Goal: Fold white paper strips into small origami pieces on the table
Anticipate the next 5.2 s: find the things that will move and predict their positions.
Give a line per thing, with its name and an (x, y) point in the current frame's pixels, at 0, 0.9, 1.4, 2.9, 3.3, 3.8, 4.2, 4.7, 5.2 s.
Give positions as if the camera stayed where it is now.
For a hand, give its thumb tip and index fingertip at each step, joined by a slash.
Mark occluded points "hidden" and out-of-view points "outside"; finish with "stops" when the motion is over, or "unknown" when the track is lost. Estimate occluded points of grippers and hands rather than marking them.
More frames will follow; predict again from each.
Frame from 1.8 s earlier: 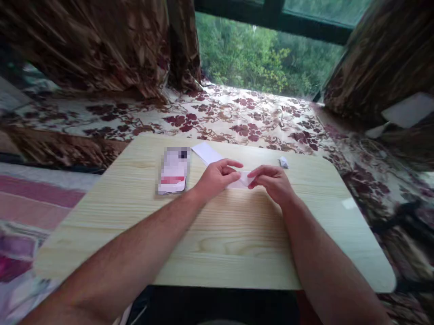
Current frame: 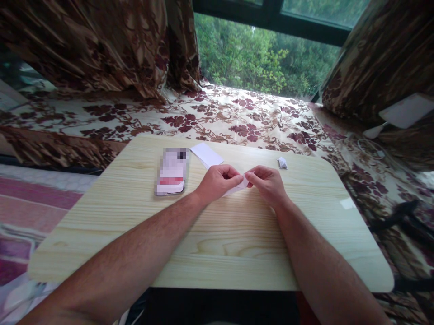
right hand: (246, 174)/(246, 178) (248, 173)/(247, 182) (252, 168)/(253, 168) (248, 172)/(249, 178) (246, 173)/(248, 179) stops

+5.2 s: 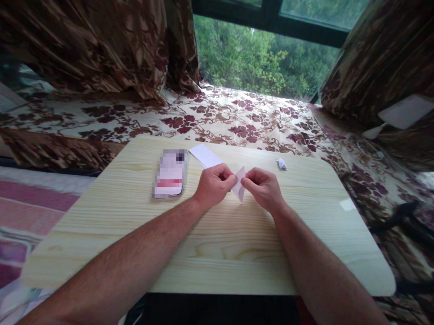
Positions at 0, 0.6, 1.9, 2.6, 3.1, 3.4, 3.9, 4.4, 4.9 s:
partly folded white origami paper: (239, 183) (242, 176) stops
left hand: (235, 177)/(232, 183) (240, 176)/(237, 180) (237, 174)/(235, 174) (238, 176)/(239, 173) (239, 178)/(241, 176) (239, 178)/(241, 178) (239, 176)/(240, 175) stops
right hand: (242, 180)/(247, 185) (240, 182)/(249, 189) (243, 179)/(243, 174) (244, 179)/(241, 176) (244, 179)/(241, 178) (243, 182)/(240, 180) (244, 181)/(241, 178) (244, 179)/(240, 177) (245, 176)/(244, 176)

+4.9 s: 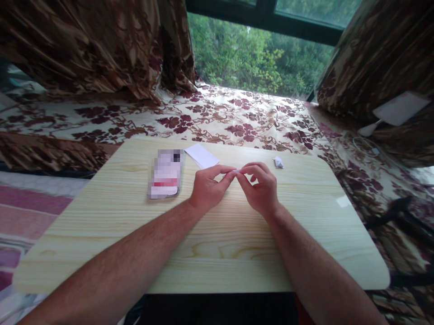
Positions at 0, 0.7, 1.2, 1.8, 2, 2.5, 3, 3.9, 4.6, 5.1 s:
partly folded white origami paper: (237, 172) (232, 178) (232, 180) (231, 181) (231, 181) (230, 181) (229, 182) stops
left hand: (236, 174)/(237, 171) (235, 170)/(233, 170) (235, 170)/(232, 171) (234, 170)/(232, 174) (235, 170)/(232, 174) (234, 170)/(232, 173) (233, 170)/(232, 173) (237, 174)/(229, 180) (237, 175)/(235, 172) (235, 173)/(233, 171)

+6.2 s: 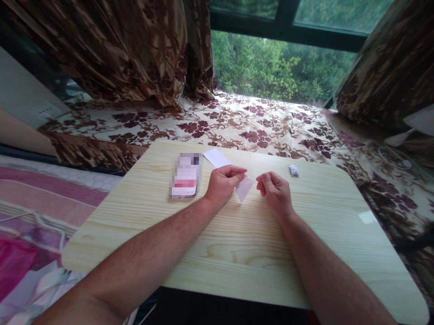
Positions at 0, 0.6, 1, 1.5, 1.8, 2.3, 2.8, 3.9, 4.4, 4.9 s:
partly folded white origami paper: (243, 188) (246, 190) (247, 191) (248, 192) (247, 191) (248, 189) (251, 176) (252, 176) (256, 178) (257, 180)
left hand: (247, 175)/(247, 171) (251, 177)/(249, 173) (252, 180)/(251, 176) (254, 181)/(251, 178) (253, 182)/(252, 177) (250, 177)/(248, 175) (246, 176)/(240, 162) (249, 179)/(248, 174) (251, 179)/(251, 177) (253, 180)/(251, 179)
right hand: (263, 173)/(258, 181) (255, 181)/(255, 187) (256, 181)/(255, 187) (256, 181)/(256, 188) (256, 181)/(256, 187) (256, 179)/(254, 180) (251, 181)/(256, 171) (258, 178)/(261, 176) stops

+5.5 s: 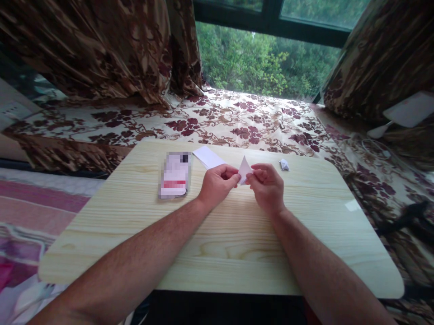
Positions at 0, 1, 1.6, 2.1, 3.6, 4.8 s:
right hand: (248, 175)/(253, 169) (248, 177)/(247, 171) (248, 178)/(247, 171) (248, 178)/(245, 180) (250, 178)/(245, 176) (243, 184)/(239, 181)

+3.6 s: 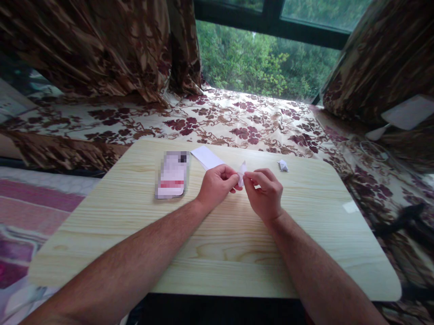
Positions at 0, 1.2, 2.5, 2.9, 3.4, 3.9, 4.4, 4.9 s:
right hand: (249, 179)/(244, 177) (241, 185)/(237, 182) (246, 183)/(241, 181) (245, 184)/(240, 181) (244, 181)/(239, 181) (243, 178)/(244, 180) stops

